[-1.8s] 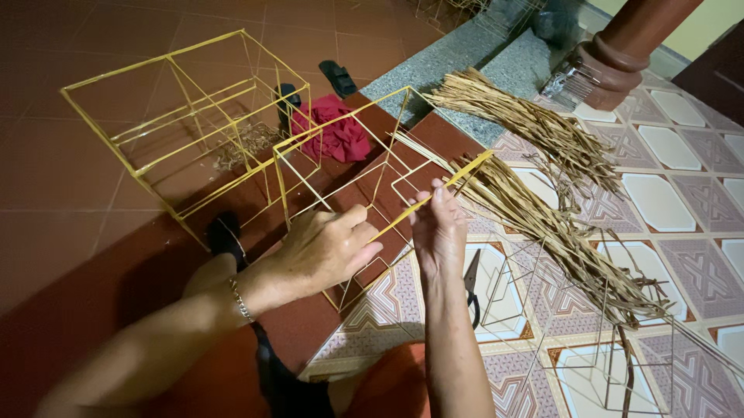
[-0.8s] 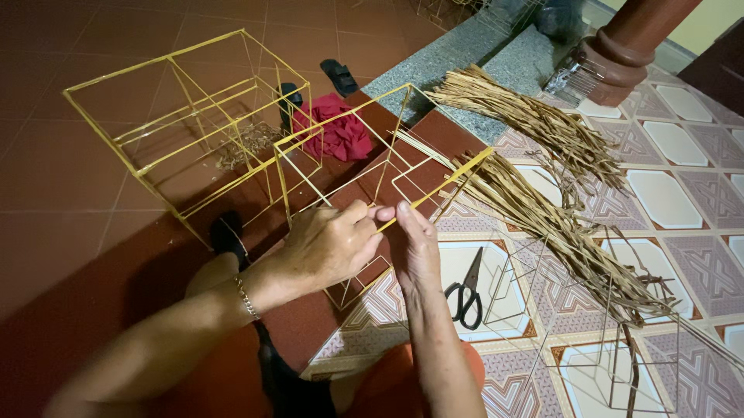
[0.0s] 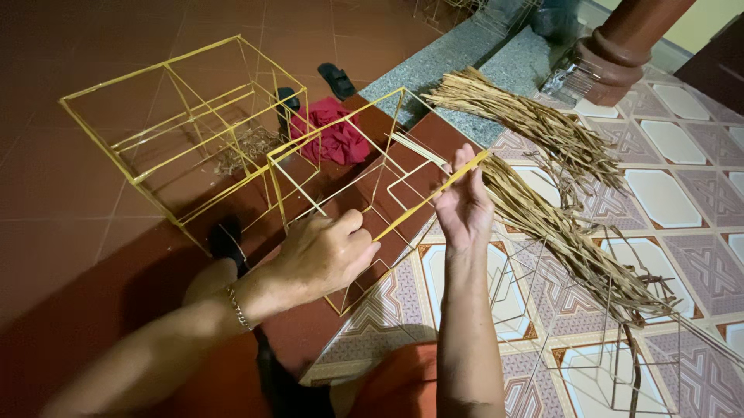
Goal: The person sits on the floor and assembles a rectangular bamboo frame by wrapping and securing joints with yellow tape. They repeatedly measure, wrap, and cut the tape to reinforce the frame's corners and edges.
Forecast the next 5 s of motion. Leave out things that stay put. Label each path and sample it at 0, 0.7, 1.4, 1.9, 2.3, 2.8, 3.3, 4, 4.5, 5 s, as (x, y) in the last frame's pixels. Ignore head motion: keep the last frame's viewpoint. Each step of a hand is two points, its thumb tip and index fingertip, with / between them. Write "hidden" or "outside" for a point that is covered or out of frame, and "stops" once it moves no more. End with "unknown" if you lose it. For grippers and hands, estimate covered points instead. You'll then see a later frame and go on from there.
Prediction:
small rectangular frame partly wrapped in yellow tape: (374, 190) (374, 191) (370, 190) (370, 190) (367, 191) (368, 189) (367, 190) (367, 191) (355, 191) (370, 178)
roll of yellow tape: hidden hidden hidden hidden hidden hidden hidden (313, 264) (318, 289) (342, 250)
left hand: (377, 246)/(351, 253) (378, 251)/(352, 258) (374, 245)/(349, 253) (372, 245)/(348, 253) (368, 239)/(360, 237) (363, 240)/(350, 244) (368, 255)/(349, 247) (295, 278)/(306, 271) (325, 276)/(331, 280) (318, 257)/(323, 285)
right hand: (479, 167)/(468, 148) (479, 163)/(470, 166) (448, 179)/(435, 179) (427, 187)/(411, 189) (396, 216)/(391, 189) (407, 206)/(392, 212) (388, 216)/(392, 224) (352, 232)/(352, 232) (336, 247)/(347, 242) (366, 195)/(373, 204)

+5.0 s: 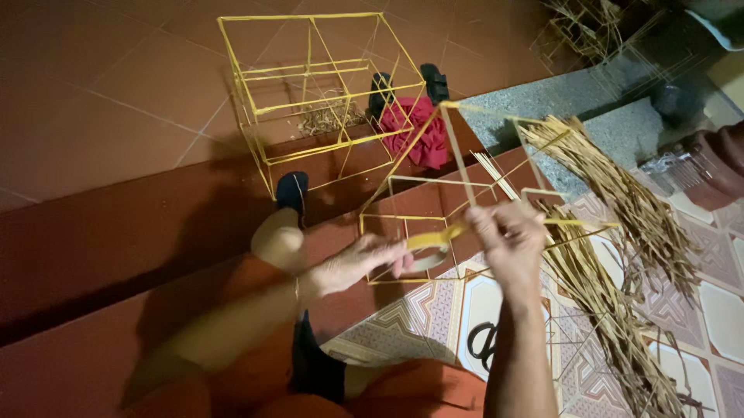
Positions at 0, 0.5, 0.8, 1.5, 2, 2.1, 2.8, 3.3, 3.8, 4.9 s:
small rectangular frame partly wrapped in yellow tape: (482, 195) (486, 212) (451, 221) (448, 224) (455, 227) (453, 229) (454, 237) (453, 236) (453, 224) (461, 216)
roll of yellow tape: (423, 251) (552, 255) (523, 281) (457, 270) (389, 242) (374, 235) (330, 234) hidden hidden hidden
left hand: (401, 250)/(393, 276) (514, 244)/(529, 251) (508, 272)/(505, 286) (454, 258)/(447, 270) (377, 225)/(375, 235) (364, 217)/(362, 226) (345, 230)/(321, 229) (340, 233)/(315, 230) (345, 216)/(330, 219) (379, 245)/(390, 232)
right hand: (473, 210)/(473, 219) (643, 253)/(630, 249) (589, 288)/(581, 292) (548, 295)/(547, 292) (558, 297)/(554, 295) (558, 300)/(560, 300) (572, 300)/(571, 309) (576, 300)/(575, 310) (575, 287)/(570, 298) (516, 259)/(511, 257)

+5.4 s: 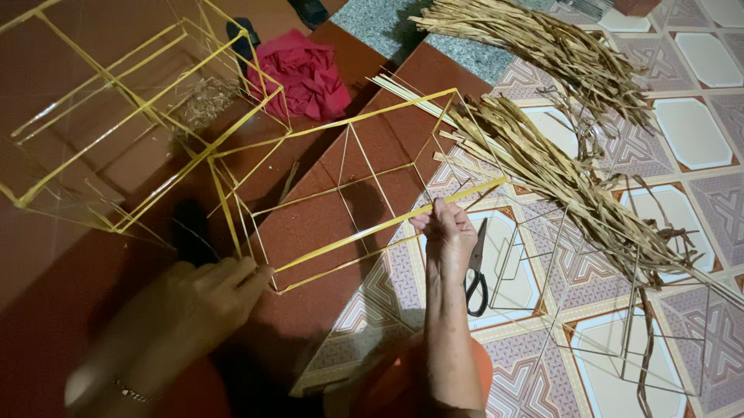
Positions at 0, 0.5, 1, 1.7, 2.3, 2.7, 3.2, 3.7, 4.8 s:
left hand: (256, 284)/(264, 272) (248, 297)/(268, 268) (241, 292)/(260, 265) (250, 293)/(266, 268) (251, 288)/(259, 270) (256, 281)/(258, 278) (264, 280)/(265, 275) (265, 284)/(267, 271) (294, 279)/(291, 269)
right hand: (442, 203)/(439, 208) (479, 187)/(468, 185) (493, 182)/(485, 172) (476, 187)/(462, 186) (427, 212)/(425, 191) (419, 213)/(419, 203) (416, 212)/(414, 203) (416, 212)/(414, 204) (358, 238)/(361, 221)

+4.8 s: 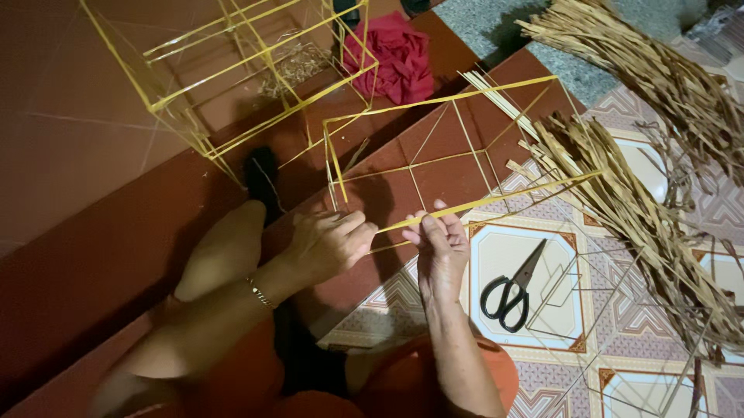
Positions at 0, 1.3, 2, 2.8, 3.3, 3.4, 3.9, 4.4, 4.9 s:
left hand: (369, 240)/(369, 229) (373, 244)/(379, 221) (372, 245)/(368, 241) (371, 249)/(369, 244) (366, 241)/(367, 239) (369, 245)/(362, 245) (370, 247)/(364, 245) (373, 246)/(370, 239) (375, 250)/(371, 243)
right hand: (432, 219)/(438, 204) (381, 235)/(396, 204) (459, 216)/(468, 194) (485, 211)/(483, 205) (482, 209)/(480, 201) (483, 209)/(479, 199) (470, 212)/(455, 209) (384, 237)/(370, 229) (465, 208)/(448, 202)

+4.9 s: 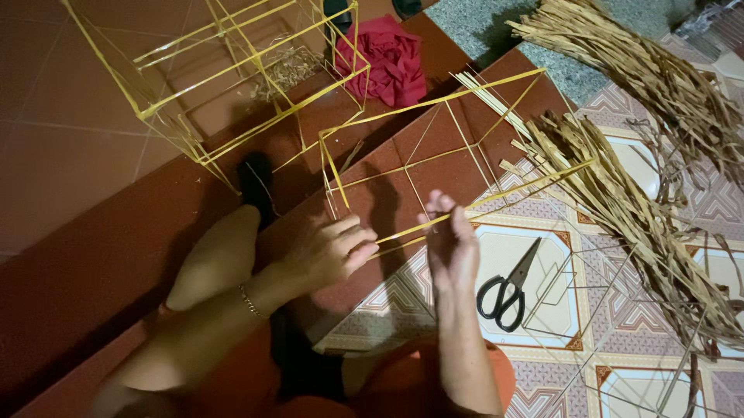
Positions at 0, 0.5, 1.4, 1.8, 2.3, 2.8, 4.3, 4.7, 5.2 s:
roll of yellow tape: hidden hidden hidden hidden hidden (379, 237) (370, 258) (371, 247) hidden
black scissors: (510, 286) (510, 286) (510, 286) (510, 286) (510, 286) (510, 286) (520, 270) (549, 285) (413, 327)
left hand: (374, 250)/(370, 243) (375, 257)/(369, 254) (381, 257)/(388, 218) (367, 245)/(372, 213) (395, 231)/(397, 199) (391, 245)/(394, 197) (385, 244)/(383, 240) (379, 236)/(381, 233) (380, 232)/(378, 228)
right hand: (462, 207)/(445, 201) (426, 227)/(412, 222) (448, 208)/(422, 195) (423, 216)/(396, 213) (404, 238)/(398, 223) (409, 219)/(395, 220) (509, 274)/(535, 278) (559, 297)/(538, 291) (443, 352)/(409, 333)

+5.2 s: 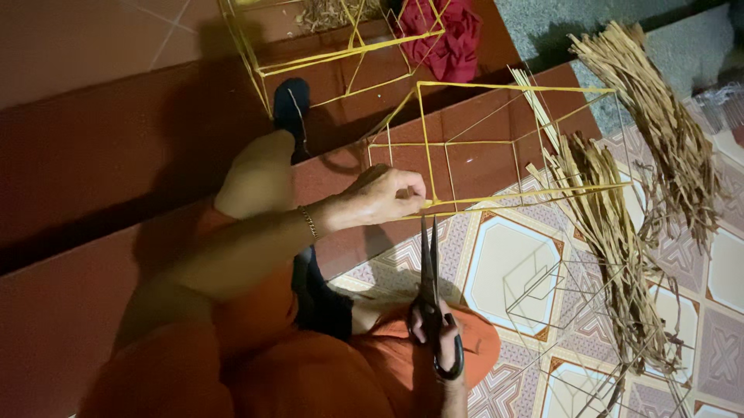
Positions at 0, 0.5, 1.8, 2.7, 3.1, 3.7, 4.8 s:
small rectangular frame partly wrapped in yellow tape: (502, 150) (500, 147) (514, 162) (513, 154) (513, 152) (513, 148) (478, 166)
roll of yellow tape: hidden hidden (420, 236) (429, 229) (430, 231) (424, 228) (357, 220)
black scissors: (432, 300) (432, 262) (495, 266) (547, 250) stops
left hand: (420, 203)/(417, 199) (419, 206)/(413, 202) (428, 229)/(425, 226) (427, 227)/(425, 227) (427, 230)/(425, 230) (426, 224)/(425, 224) (358, 207)/(357, 207)
right hand: (456, 329)/(415, 304) (449, 280)/(424, 253) (480, 267)/(501, 275) (466, 211)/(456, 220) (516, 203)/(501, 196) (447, 213)/(430, 207) (546, 215)/(530, 209)

